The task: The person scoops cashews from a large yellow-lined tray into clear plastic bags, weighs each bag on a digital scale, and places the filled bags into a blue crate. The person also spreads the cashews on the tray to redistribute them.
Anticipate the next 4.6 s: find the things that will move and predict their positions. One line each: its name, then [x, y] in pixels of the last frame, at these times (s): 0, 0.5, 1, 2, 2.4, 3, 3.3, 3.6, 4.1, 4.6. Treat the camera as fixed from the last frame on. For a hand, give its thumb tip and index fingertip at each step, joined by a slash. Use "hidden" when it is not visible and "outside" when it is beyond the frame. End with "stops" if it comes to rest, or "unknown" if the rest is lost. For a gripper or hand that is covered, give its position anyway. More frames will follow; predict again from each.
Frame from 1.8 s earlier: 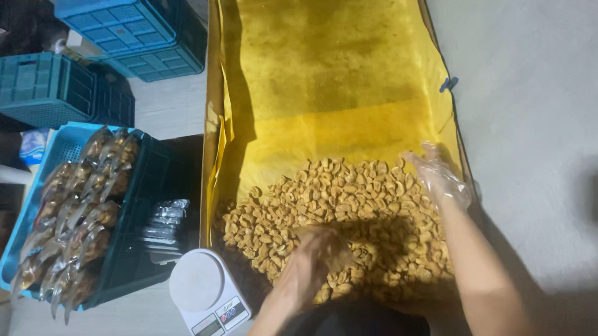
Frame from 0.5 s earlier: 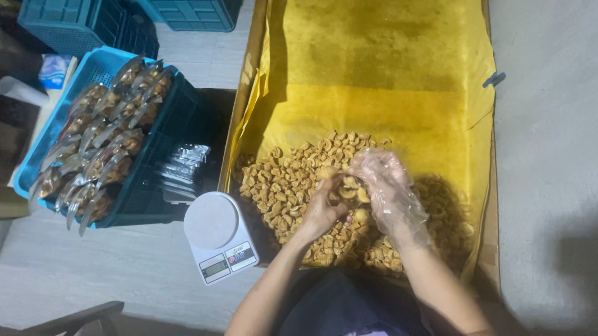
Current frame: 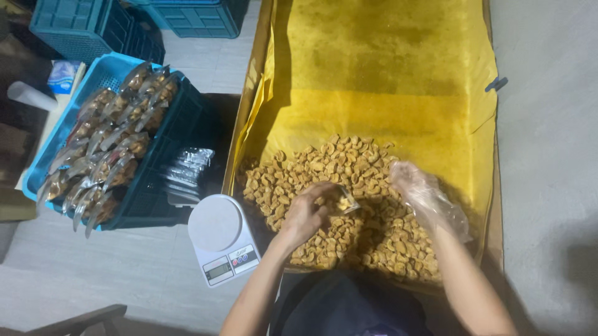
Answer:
clear plastic pouch: [340, 201] [318, 202] [335, 198] [194, 230] [174, 240] [168, 242] [189, 230] [224, 168] [291, 134] [291, 142]
left hand: [322, 206]/[334, 185] [307, 213]/[310, 188] [325, 211]/[330, 183] [171, 245]/[162, 220] [148, 246]/[139, 228] [142, 253]/[131, 236] [189, 250]/[176, 220] [182, 156]/[176, 155] [260, 114]/[250, 118] [258, 117]/[256, 109]
right hand: [389, 175]/[393, 171] [381, 209]/[379, 202] [365, 186]/[357, 161] [324, 199]/[321, 190] [323, 200]/[321, 191] [318, 206]/[320, 197] [318, 212]/[321, 204] [304, 208]/[303, 201] [338, 161]/[321, 155] [339, 163]/[328, 147]

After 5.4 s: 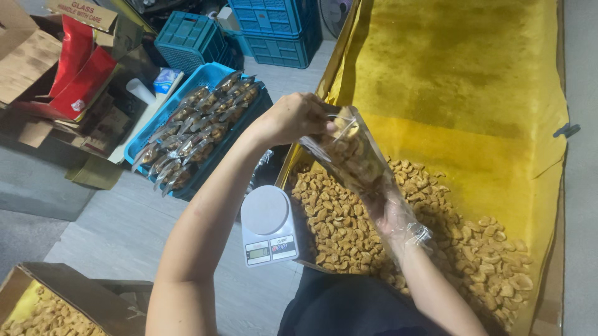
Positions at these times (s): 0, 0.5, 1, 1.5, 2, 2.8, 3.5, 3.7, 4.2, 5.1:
clear plastic pouch: [350, 152] [346, 158] [341, 157] [347, 189] [354, 248] [351, 243] [347, 245] [348, 246] [349, 244] [347, 241]
left hand: [329, 126]/[328, 125] [338, 128]/[345, 122] [339, 126]/[336, 121] [345, 145]/[333, 148] [349, 210]/[347, 208] [342, 198]/[345, 187] [359, 201]/[358, 200] [341, 204]/[337, 206] [341, 201]/[338, 200] [319, 211]/[321, 206]
right hand: [382, 183]/[371, 158] [375, 186]/[364, 173] [371, 190]/[357, 172] [389, 178]/[385, 169] [355, 208]/[348, 195] [367, 203]/[363, 198] [382, 194]/[372, 203] [372, 202]/[370, 203] [368, 201]/[365, 202] [372, 192]/[365, 200]

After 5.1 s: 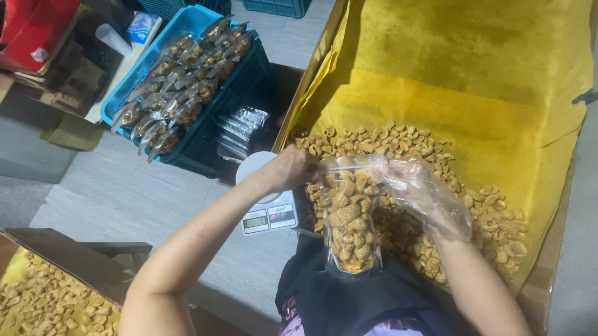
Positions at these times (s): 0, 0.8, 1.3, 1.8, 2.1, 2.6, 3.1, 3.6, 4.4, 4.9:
clear plastic pouch: [351, 215] [338, 213] [298, 184] [169, 7] [213, 22] [233, 44] [231, 45] [231, 45] [231, 45] hidden
clear plastic pouch: hidden hidden hidden hidden hidden hidden hidden [238, 158] [278, 117] [385, 138]
left hand: [321, 182]/[323, 176] [299, 184]/[297, 176] [267, 161]/[277, 150] [160, 9]/outside [202, 26]/[200, 5] [213, 47]/[204, 32] [240, 152]/[229, 155] [240, 160]/[240, 166] [295, 138]/[292, 137] [378, 169]/[378, 164]
right hand: [382, 163]/[371, 170] [351, 166]/[352, 170] [278, 143]/[271, 138] outside [218, 25]/[208, 10] [239, 43]/[237, 32] [238, 113]/[241, 109] [243, 127]/[243, 122] [288, 132]/[290, 137] [386, 153]/[390, 168]

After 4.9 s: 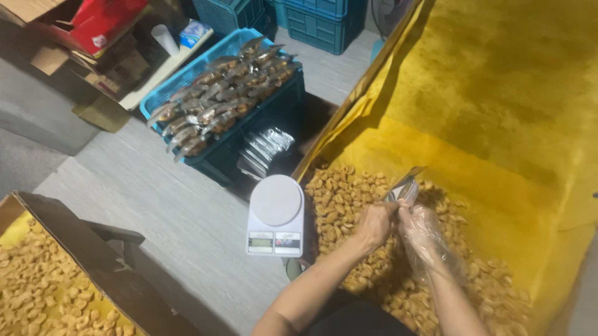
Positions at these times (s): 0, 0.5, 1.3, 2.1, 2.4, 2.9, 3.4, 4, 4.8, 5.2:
clear plastic pouch: [404, 189] [414, 210] [397, 200] [399, 200] [397, 198] [416, 210] [419, 209] [425, 202] [335, 159] [346, 161]
left hand: [392, 217]/[393, 212] [382, 218]/[398, 189] [351, 180]/[349, 171] [368, 171]/[367, 172] [363, 171]/[362, 163] [367, 172]/[363, 182] [367, 172]/[364, 182] [368, 176]/[366, 173] [315, 162]/[333, 141] [325, 164]/[342, 144]
right hand: [401, 203]/[403, 217] [419, 204]/[412, 214] [431, 215]/[432, 212] [420, 219]/[413, 222] [420, 215]/[413, 216] [455, 218]/[453, 224] [462, 217]/[454, 212] [440, 211]/[432, 207] [371, 193]/[360, 163] [374, 216]/[373, 198]

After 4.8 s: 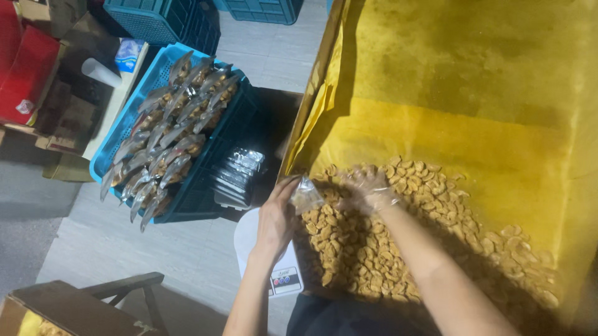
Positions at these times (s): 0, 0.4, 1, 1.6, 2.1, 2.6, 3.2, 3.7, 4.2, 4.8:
clear plastic pouch: [306, 196] [319, 193] [333, 211] [412, 220] [410, 217] [396, 210] [382, 184] [379, 192] [364, 240] [382, 244]
left hand: [285, 206]/[297, 176] [297, 203]/[309, 175] [320, 220]/[326, 191] [418, 238]/[405, 197] [414, 237]/[402, 196] [384, 223]/[391, 192] [366, 200]/[370, 175] [367, 203]/[372, 173] [352, 254]/[356, 215] [374, 263]/[379, 221]
right hand: [360, 203]/[341, 171] [372, 224]/[366, 202] [373, 228]/[365, 217] [471, 221]/[467, 198] [439, 206]/[444, 185] [468, 138]/[474, 129] [468, 85]/[473, 88] [396, 216]/[403, 189] [402, 247]/[392, 222] [430, 247]/[433, 225]

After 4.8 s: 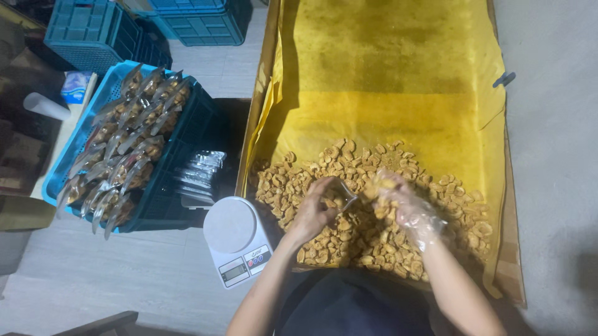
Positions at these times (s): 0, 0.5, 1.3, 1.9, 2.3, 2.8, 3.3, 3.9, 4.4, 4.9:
clear plastic pouch: [338, 197] [363, 189] [348, 187] [295, 184] [309, 185] [348, 187] [351, 190] [326, 189] [247, 212] [206, 233]
left hand: [333, 214]/[332, 179] [367, 205]/[354, 168] [350, 202]/[342, 170] [291, 199]/[289, 171] [302, 201]/[303, 167] [351, 200]/[344, 168] [350, 198]/[351, 172] [309, 198]/[321, 175] [232, 231]/[234, 202] [185, 241]/[177, 220]
right hand: [377, 190]/[378, 175] [395, 165]/[397, 156] [398, 146]/[402, 139] [324, 236]/[316, 205] [336, 229]/[337, 209] [384, 164]/[378, 150] [379, 169]/[360, 176] [370, 201]/[367, 186] [355, 212]/[349, 204] [324, 205]/[322, 197]

